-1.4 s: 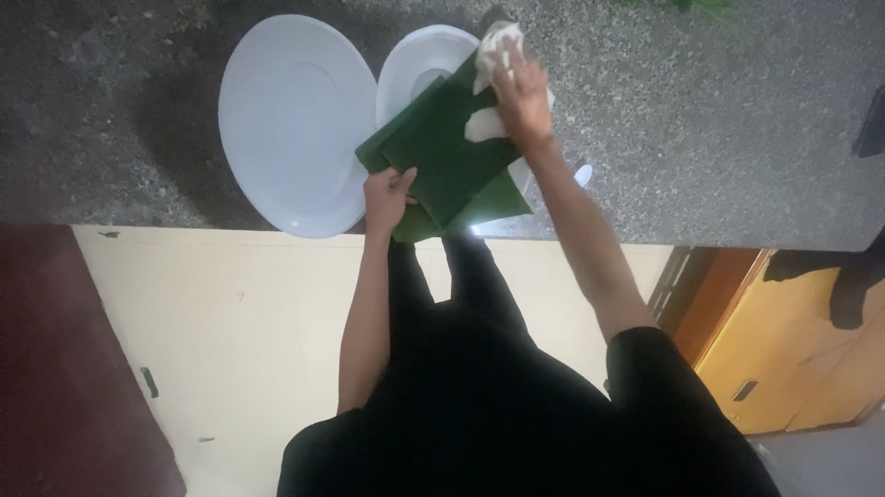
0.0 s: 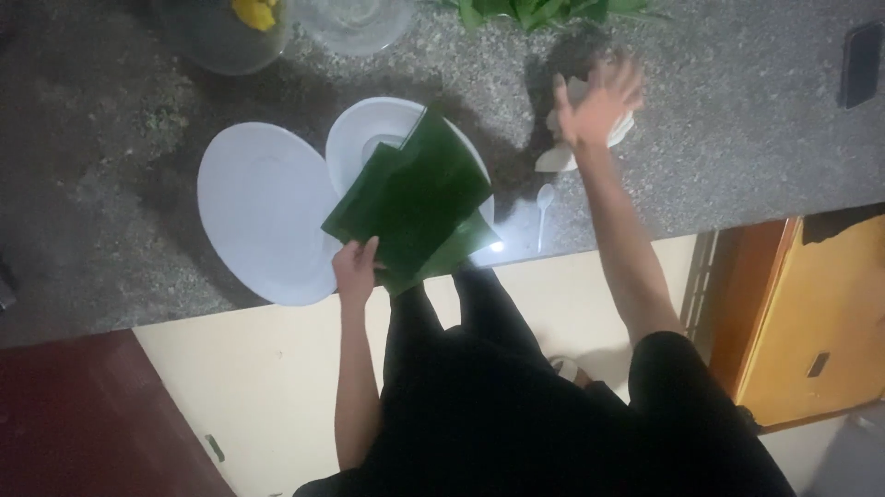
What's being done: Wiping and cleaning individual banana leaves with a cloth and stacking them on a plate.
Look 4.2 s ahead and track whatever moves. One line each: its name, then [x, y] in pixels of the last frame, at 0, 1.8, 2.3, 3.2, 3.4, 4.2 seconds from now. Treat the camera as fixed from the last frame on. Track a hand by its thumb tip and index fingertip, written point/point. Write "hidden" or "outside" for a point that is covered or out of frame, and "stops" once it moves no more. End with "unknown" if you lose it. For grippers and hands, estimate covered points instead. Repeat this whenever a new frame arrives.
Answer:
cut banana leaf: [415, 196] [399, 207] [399, 207] [399, 207] [399, 207] hidden
cut banana leaf: hidden hidden hidden [464, 125] [445, 162] [421, 193]
left hand: [375, 233]/[365, 262] [358, 254]/[343, 244] [356, 251]/[343, 241] [428, 228]/[426, 213] [400, 237]/[395, 222] [355, 211]/[337, 190]

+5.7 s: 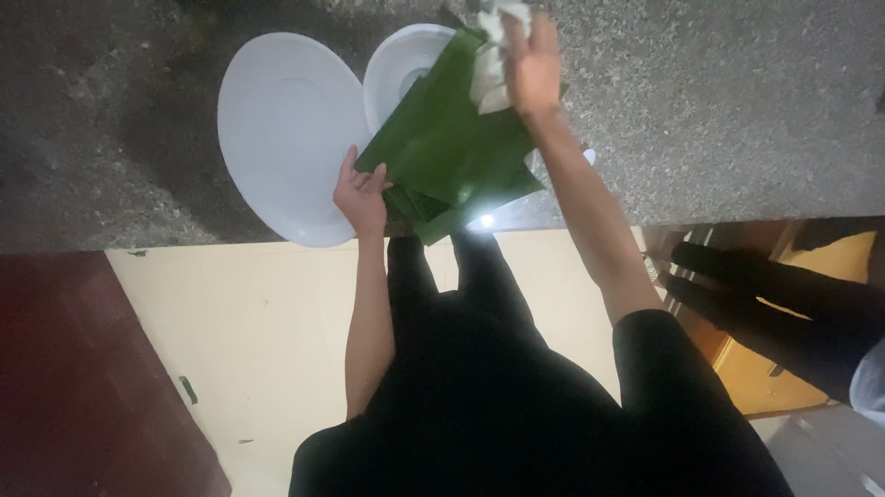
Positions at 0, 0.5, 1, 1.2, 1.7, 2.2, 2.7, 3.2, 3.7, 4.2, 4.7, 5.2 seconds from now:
white cloth: [498, 58] [436, 154] [430, 155] [465, 123] [462, 132] [466, 132] [599, 80] [664, 100] [628, 125] [428, 176] [517, 79] [416, 170]
cut banana leaf: [449, 131] [473, 110] [473, 104] [515, 91] [503, 104] [500, 104] [478, 107] [479, 63] [436, 106] [447, 108] [442, 123] [468, 142]
left hand: [382, 164]/[351, 147] [397, 176]/[324, 152] [387, 151]/[334, 120] [390, 143]/[338, 119] [425, 157]/[428, 153] [433, 150]/[434, 149] [436, 145]/[441, 151] [459, 155]/[460, 148] [400, 172]/[400, 163] [413, 184]/[409, 180] [421, 182]/[404, 178] [414, 207]/[416, 177]
right hand: [517, 32]/[508, 14] [435, 158]/[435, 148] [431, 153]/[432, 139] [465, 117]/[466, 112] [466, 122]/[467, 113] [470, 132]/[467, 120] [625, 71]/[611, 48] [686, 86]/[723, 73] [637, 134]/[642, 101] [426, 172]/[416, 161] [543, 75]/[529, 50] [426, 187]/[416, 161]

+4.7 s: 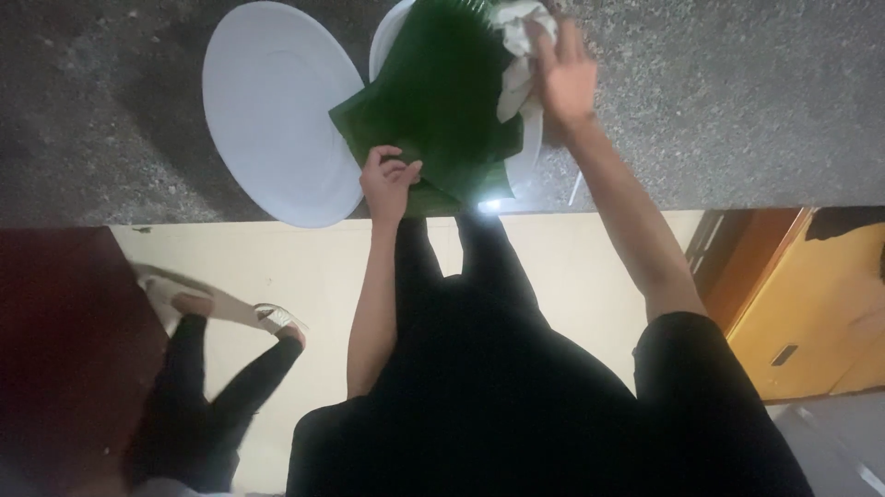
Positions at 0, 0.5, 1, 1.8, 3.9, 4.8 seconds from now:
white cloth: [520, 52] [412, 149] [486, 80] [623, 42] [681, 53] [681, 53]
cut banana leaf: [442, 99] [469, 120] [457, 132] [459, 119] [444, 111] [444, 111]
left hand: [419, 161]/[402, 157] [412, 187]/[415, 156] [423, 173]/[415, 158] [429, 177]/[397, 150] [440, 168]/[427, 151] [464, 173]/[451, 154]
right hand: [549, 49]/[535, 22] [424, 166]/[414, 140] [520, 66]/[498, 43] [588, 61]/[623, 20] unknown

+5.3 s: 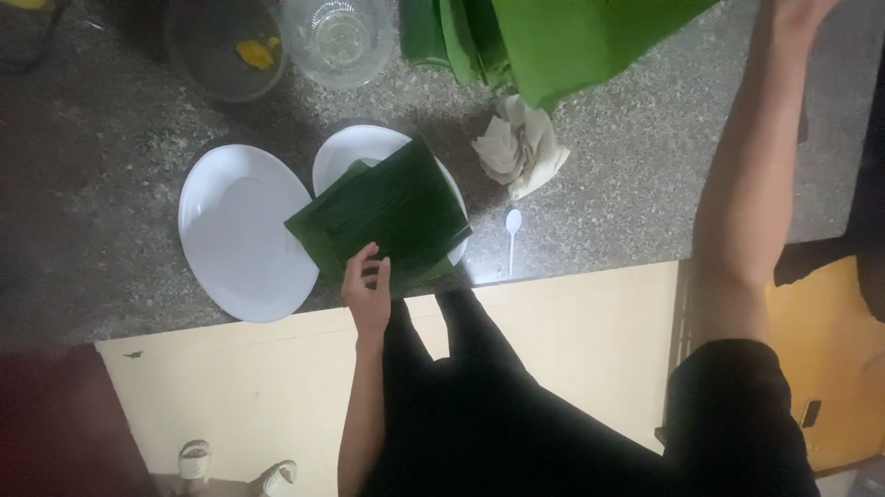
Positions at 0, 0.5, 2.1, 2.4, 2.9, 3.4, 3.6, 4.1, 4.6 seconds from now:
white cloth: [520, 146] [520, 146] [520, 146] [520, 146] [520, 146] [519, 137] [525, 141] [452, 206] [411, 259]
cut banana leaf: hidden hidden [533, 2] [431, 148] [403, 253] [395, 216] [395, 214] [381, 201] [348, 255]
bunch of banana leaves: [656, 29] [619, 17] [564, 68] stops
left hand: [385, 258]/[373, 246] [375, 266]/[365, 249] [392, 251]/[378, 227] [439, 213]/[380, 169] [332, 244]/[333, 266] [333, 227]/[341, 232] [333, 227]/[335, 248] [334, 197]/[331, 226] [340, 222]/[324, 228]

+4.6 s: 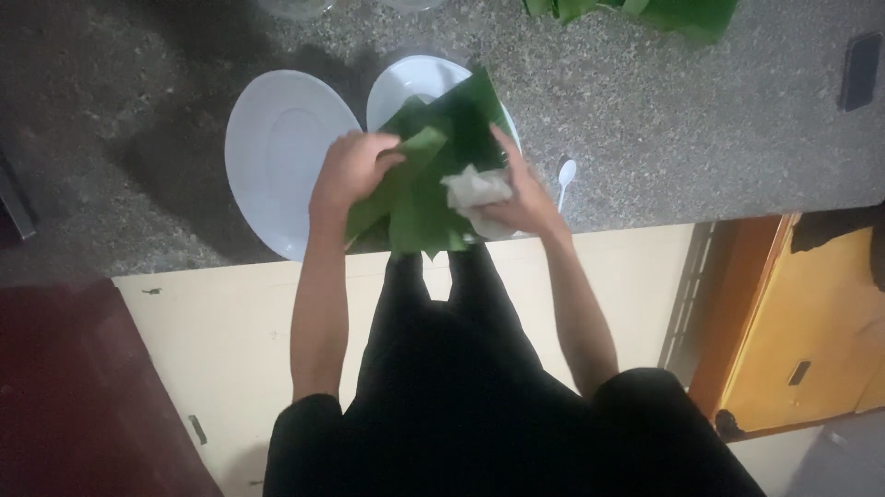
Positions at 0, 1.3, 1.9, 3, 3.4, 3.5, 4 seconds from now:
white cloth: [478, 197] [515, 260] [511, 285] [425, 105] [497, 68] [523, 63] [403, 134]
cut banana leaf: [412, 191] [488, 169] [486, 202] [451, 166] [453, 163] [454, 161] [455, 136]
left hand: [407, 155]/[388, 160] [374, 182]/[390, 144] [376, 204]/[388, 191] [385, 156]/[387, 151] [385, 158]/[387, 153] [385, 159]/[387, 154] [380, 146]/[378, 141]
right hand: [481, 209]/[489, 123] [557, 233]/[551, 231] [555, 229]/[550, 223] [449, 111]/[448, 97] [520, 77]/[529, 56] [544, 76]/[545, 48] [419, 157]/[417, 145]

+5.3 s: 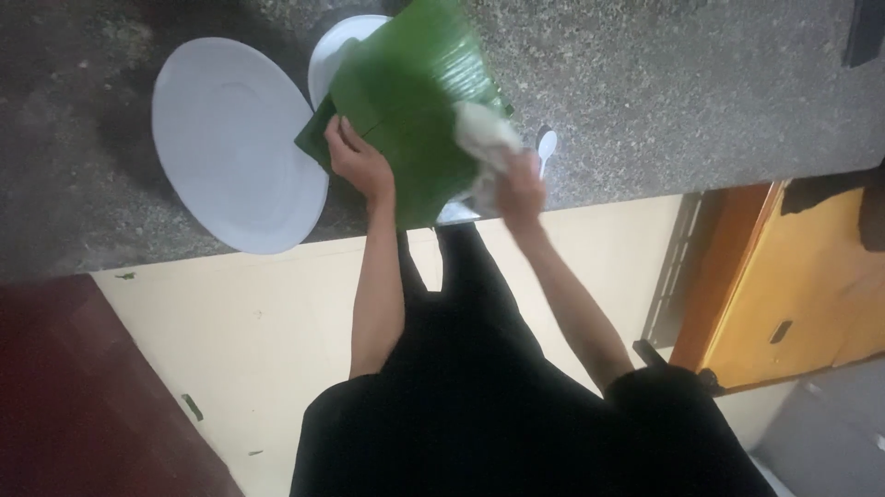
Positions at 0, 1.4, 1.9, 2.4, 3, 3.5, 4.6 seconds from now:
white cloth: [488, 148] [539, 142] [523, 135] [373, 103] [555, 50] [562, 140] [524, 62]
cut banana leaf: [412, 108] [412, 121] [417, 112] [438, 104] [416, 105] [400, 85] [407, 75]
left hand: [343, 123]/[338, 114] [363, 154]/[360, 189] [349, 129]/[328, 131] [360, 128]/[339, 120] [373, 131]/[358, 117] [319, 70]/[273, 47] [399, 154]/[383, 128]
right hand: [512, 168]/[505, 148] [557, 121]/[574, 100] [522, 134]/[528, 118] [384, 118]/[372, 101] [549, 62]/[562, 43] [579, 155]/[575, 134] [543, 97]/[548, 62]

